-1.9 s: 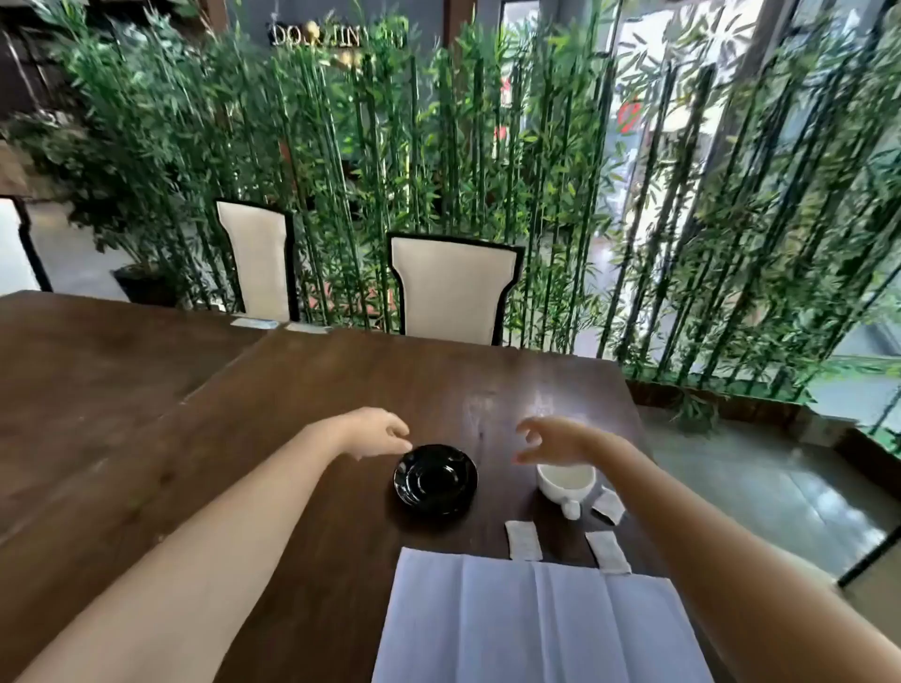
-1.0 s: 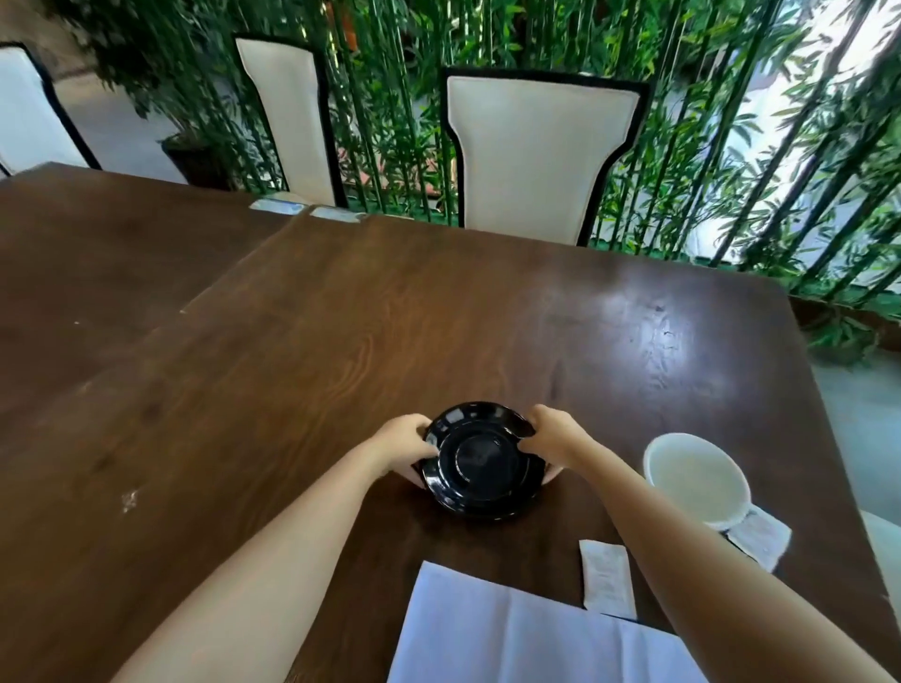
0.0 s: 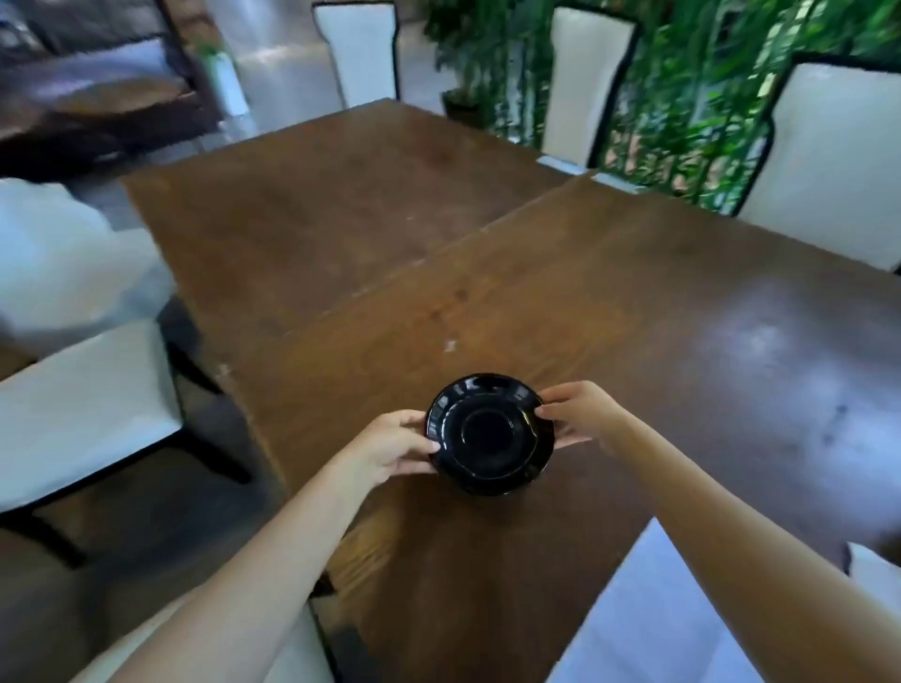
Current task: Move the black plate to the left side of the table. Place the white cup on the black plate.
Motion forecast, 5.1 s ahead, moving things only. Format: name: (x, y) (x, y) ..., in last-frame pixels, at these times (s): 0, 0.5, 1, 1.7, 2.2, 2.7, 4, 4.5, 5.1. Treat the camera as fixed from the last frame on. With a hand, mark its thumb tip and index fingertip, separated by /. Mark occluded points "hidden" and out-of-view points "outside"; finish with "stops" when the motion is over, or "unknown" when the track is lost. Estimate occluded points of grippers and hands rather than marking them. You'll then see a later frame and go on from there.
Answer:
black plate: (490, 434) (371, 511) (387, 518) (374, 529) (383, 553) stops
white cup: outside outside outside outside outside outside outside outside (596, 363)
left hand: (437, 453)/(440, 421) (315, 550)/(316, 514) (335, 558)/(328, 519) (332, 497)/(324, 458) (528, 535)/(535, 492) (891, 571)/(869, 512) outside outside (613, 452)/(554, 326)
right hand: (542, 415)/(527, 408) (419, 474)/(404, 465) (433, 482)/(425, 470) (473, 490)/(466, 480) (644, 579)/(645, 508) outside outside outside (639, 421)/(590, 315)

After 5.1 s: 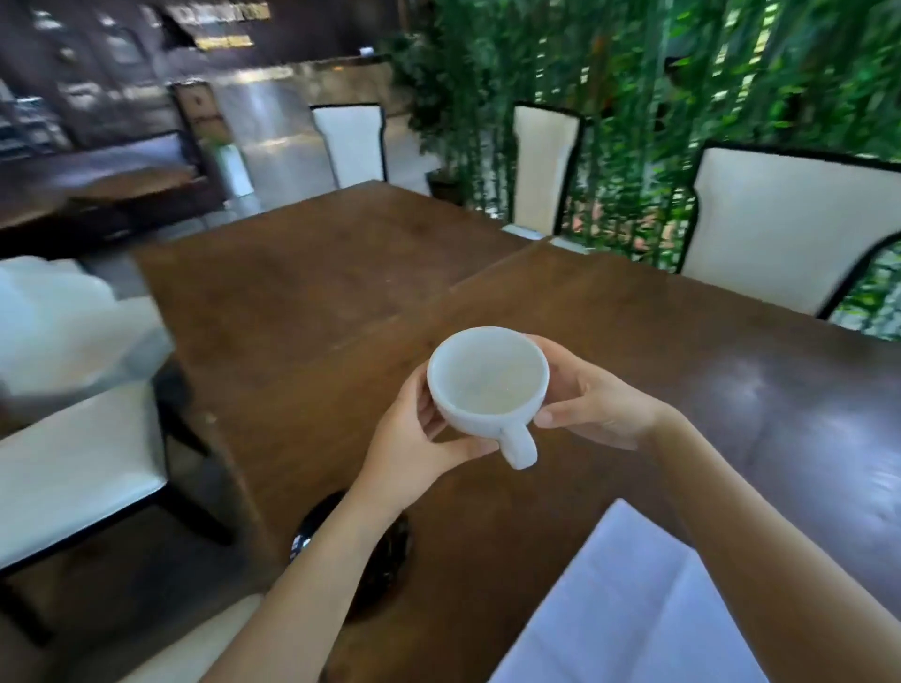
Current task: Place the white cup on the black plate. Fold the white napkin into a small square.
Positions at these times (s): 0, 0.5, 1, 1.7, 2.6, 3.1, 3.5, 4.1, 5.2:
white cup: (489, 382) (332, 492) (345, 526) (347, 531) (350, 520) stops
white cloth napkin: (641, 613) (641, 613) (641, 613) (641, 613) (641, 613) (641, 613) (641, 613) (641, 613) outside
left hand: (503, 450)/(460, 356) (344, 541)/(302, 473) (356, 572)/(315, 513) (354, 574)/(317, 512) (293, 592)/(260, 518) (364, 492)/(367, 442) (539, 670)/(562, 620) outside (557, 606)/(596, 612)
right hand: (528, 427)/(496, 348) (364, 521)/(329, 461) (371, 554)/(340, 500) (376, 558)/(342, 503) (397, 543)/(378, 483) (472, 543)/(464, 482) outside outside outside

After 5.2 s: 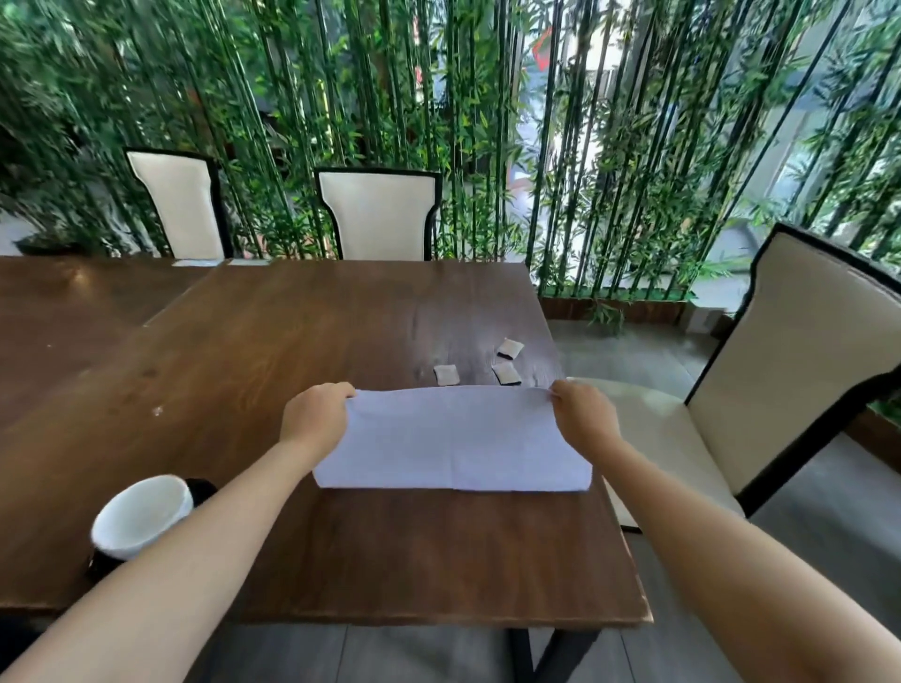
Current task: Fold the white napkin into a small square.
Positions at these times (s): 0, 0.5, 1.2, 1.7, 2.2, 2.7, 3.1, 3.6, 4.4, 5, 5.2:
white cloth napkin: (453, 439) (463, 460) (463, 486) (458, 489) (456, 479) (452, 476) (450, 472) (442, 460) (408, 450) (408, 477) (409, 481)
left hand: (333, 400)/(355, 396) (373, 362)/(385, 370) (372, 379)/(383, 379) (363, 380)/(375, 376) (402, 385)/(389, 378) (388, 427)/(360, 419) (376, 440)/(350, 420) (517, 469)/(493, 432) (408, 376)/(396, 368) (329, 464)/(334, 453) (328, 461)/(328, 453)
right hand: (564, 394)/(561, 407) (545, 374)/(538, 379) (537, 391)/(539, 393) (534, 387)/(533, 391) (482, 400)/(484, 380) (443, 426)/(450, 406) (507, 424)/(517, 400) (549, 424)/(556, 428) (405, 362)/(406, 365) (391, 390)/(388, 390) (393, 393)/(389, 390)

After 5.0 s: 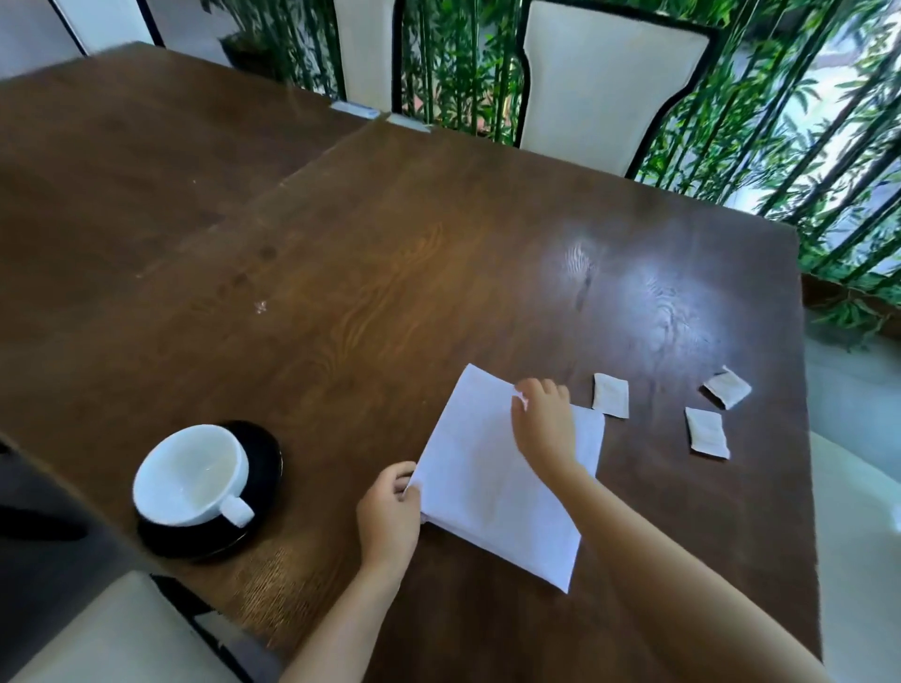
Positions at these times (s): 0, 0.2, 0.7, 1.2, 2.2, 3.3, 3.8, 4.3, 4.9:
left hand: (411, 484)/(422, 469) (410, 479)/(415, 463) (409, 480)/(413, 460) (407, 478)/(408, 457) (442, 480)/(440, 445) (432, 441)/(423, 416) (489, 487)/(466, 459) (572, 608)/(551, 545) (532, 548)/(542, 511)
right hand: (524, 399)/(519, 393) (525, 398)/(521, 386) (476, 389)/(461, 361) (477, 381)/(489, 377) (461, 373)/(466, 365) (570, 418)/(574, 390) (566, 468)/(590, 433) (584, 448)/(578, 453) (598, 430)/(582, 401)

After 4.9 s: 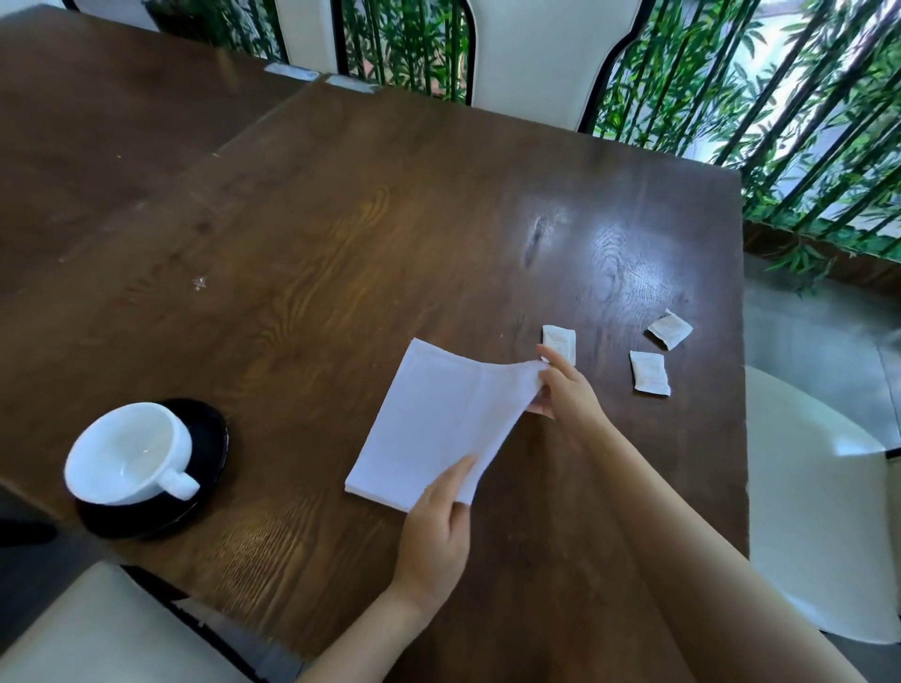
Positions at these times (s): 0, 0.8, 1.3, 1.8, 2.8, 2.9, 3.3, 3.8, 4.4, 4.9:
white cloth napkin: (439, 424) (395, 441) (381, 440) (387, 422) (392, 430) (390, 426) (386, 427) (396, 419) (415, 390) (417, 383)
left hand: (476, 492)/(484, 455) (342, 483)/(332, 466) (320, 478)/(308, 457) (395, 446)/(354, 421) (379, 472)/(349, 434) (392, 486)/(380, 445) (391, 477)/(389, 437) (367, 436)/(363, 399) (391, 393)/(389, 371) (405, 364)/(388, 329)
right hand: (544, 378)/(527, 352) (426, 354)/(429, 359) (421, 356)/(429, 356) (418, 357)/(421, 336) (448, 371)/(450, 352) (451, 374)/(455, 369) (433, 385)/(454, 382) (411, 359)/(406, 345) (445, 312)/(438, 309) (454, 368)/(460, 353)

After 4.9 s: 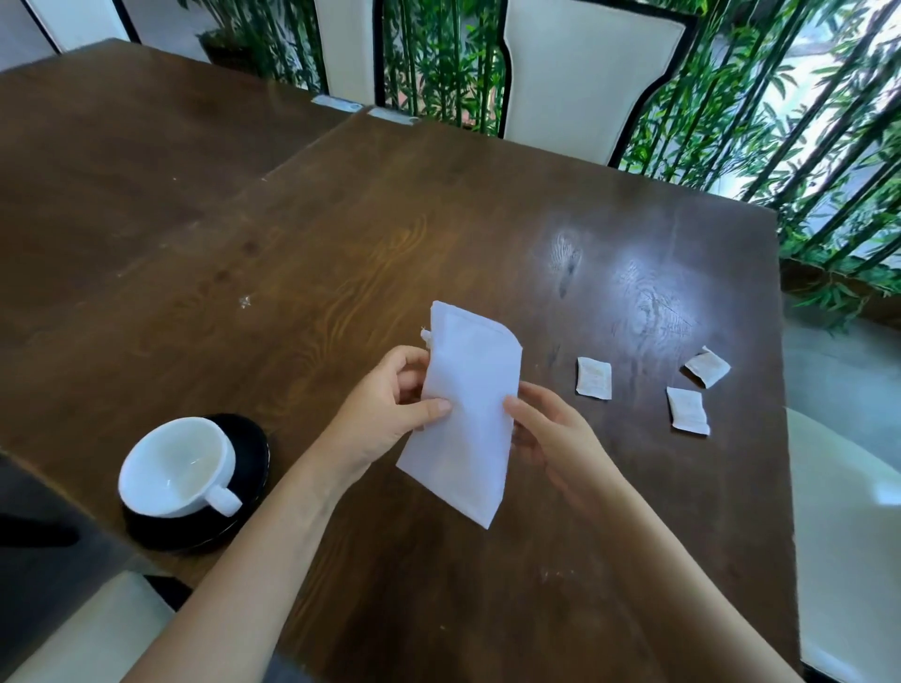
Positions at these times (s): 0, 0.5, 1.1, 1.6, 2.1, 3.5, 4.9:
white cloth napkin: (465, 413) (474, 405) (481, 400) (450, 463) (444, 464) (444, 462) (327, 546)
left hand: (457, 395)/(440, 359) (445, 388)/(448, 335) (457, 359)/(463, 356) (441, 456)/(413, 425) (441, 497)/(411, 427) (440, 465)/(421, 429) (281, 546)/(274, 529)
right hand: (500, 400)/(503, 384) (510, 404)/(509, 354) (522, 361)/(504, 357) (456, 481)/(485, 432) (471, 496)/(471, 458) (453, 461)/(462, 417) (364, 526)/(367, 532)

